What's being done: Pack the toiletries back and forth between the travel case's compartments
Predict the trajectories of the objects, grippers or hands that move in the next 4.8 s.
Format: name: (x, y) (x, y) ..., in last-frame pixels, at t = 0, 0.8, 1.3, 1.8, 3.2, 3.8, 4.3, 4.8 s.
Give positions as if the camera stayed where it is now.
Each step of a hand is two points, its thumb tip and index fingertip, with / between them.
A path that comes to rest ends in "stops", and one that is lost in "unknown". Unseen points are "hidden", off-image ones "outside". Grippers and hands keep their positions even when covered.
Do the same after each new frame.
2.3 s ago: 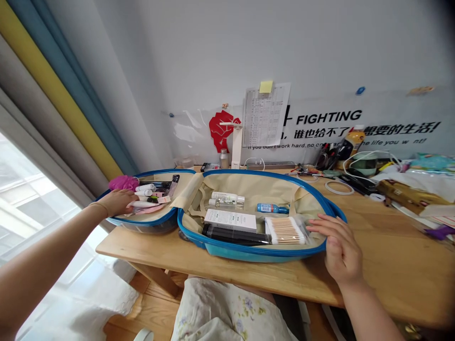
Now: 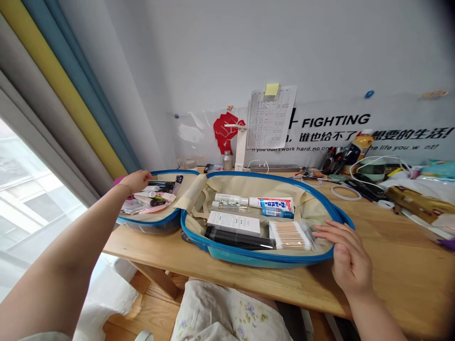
small white and orange box: hidden (190, 168) (234, 187) (232, 192) stops
small white bottle: (150, 188) (150, 188) (150, 188) (150, 188) (156, 174) (225, 208) stops
left hand: (150, 182)/(154, 179) (191, 174)/(187, 170) (229, 194)/(231, 186) (230, 192)/(231, 187) (160, 173)/(159, 169) (219, 211)/(224, 206) (220, 209)/(223, 206) (159, 191)/(156, 188)

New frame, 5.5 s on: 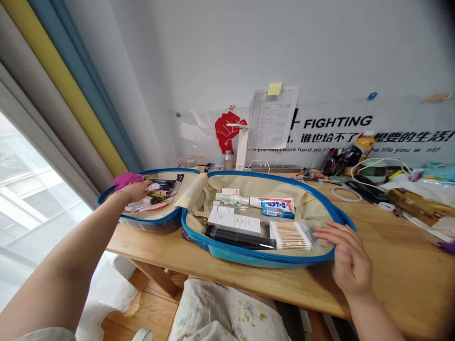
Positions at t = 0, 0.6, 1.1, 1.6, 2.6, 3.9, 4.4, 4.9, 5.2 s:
small grey tube: hidden hidden hidden hidden (151, 172) (222, 197) stops
cream cosmetic tube: (144, 198) (144, 198) (144, 198) (144, 198) (144, 198) (144, 198) (163, 189) (189, 177) (208, 169)
left hand: (151, 189)/(153, 184) (226, 203)/(229, 199) (218, 188)/(223, 187) unknown

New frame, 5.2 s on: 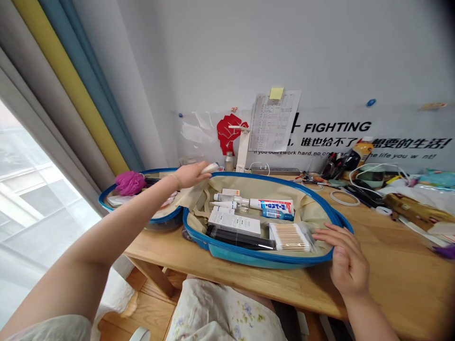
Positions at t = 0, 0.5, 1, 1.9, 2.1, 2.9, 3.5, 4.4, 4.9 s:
cream cosmetic tube: (210, 169) (231, 190) (232, 193) (229, 200) stops
slim green and pink packet: hidden hidden (153, 192) hidden hidden (215, 177) (229, 220) (224, 220) (224, 220)
left hand: (209, 174)/(207, 168) (230, 193)/(233, 189) (228, 189)/(233, 185) (158, 195)/(155, 191) (157, 195)/(154, 192) (206, 176)/(204, 174) (228, 205)/(228, 203) (159, 191)/(158, 185) (169, 177)/(166, 175)

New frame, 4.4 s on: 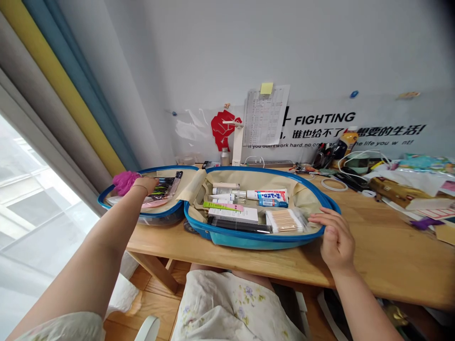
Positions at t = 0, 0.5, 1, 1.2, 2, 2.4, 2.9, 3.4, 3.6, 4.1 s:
slim green and pink packet: hidden (165, 172) (234, 203) (234, 201) (226, 201) (226, 201) (226, 201) hidden hidden hidden
slim green and pink packet: hidden hidden hidden hidden hidden hidden (227, 189) (230, 199) (221, 201) (221, 201)
left hand: (158, 189)/(157, 184) (167, 174)/(164, 173) (226, 197)/(226, 199) (224, 198)/(225, 198) (154, 192)/(156, 188) (157, 192)/(154, 188) (219, 188)/(220, 189) (223, 196)/(225, 192) (196, 165)/(200, 163) (166, 201)/(171, 187)

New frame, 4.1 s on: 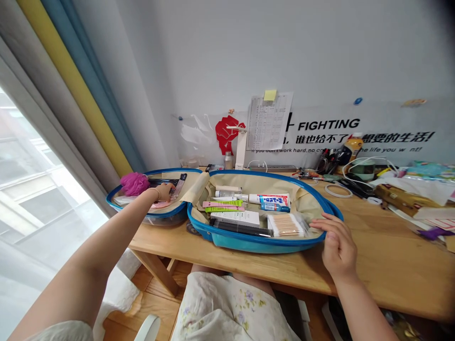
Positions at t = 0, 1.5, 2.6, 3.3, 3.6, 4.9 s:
round pink puff in wrapper: (161, 204) (161, 204) (161, 204) (164, 204) hidden (237, 222)
left hand: (170, 202)/(175, 188) (199, 178)/(197, 174) (258, 197)/(262, 192) (166, 212)/(166, 205) unknown

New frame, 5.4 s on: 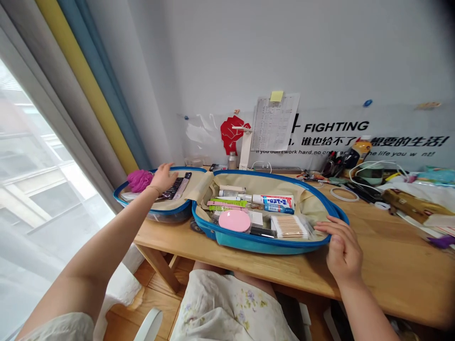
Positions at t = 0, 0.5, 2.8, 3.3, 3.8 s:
magenta bath pouf: (140, 180) (148, 178) (292, 197) stops
white sachet: (131, 195) (131, 195) (153, 184) (233, 162) (266, 200)
left hand: (177, 172)/(171, 164) (152, 170)/(147, 167) (162, 183)/(158, 180) (218, 160)/(224, 162) (261, 215)/(268, 200)

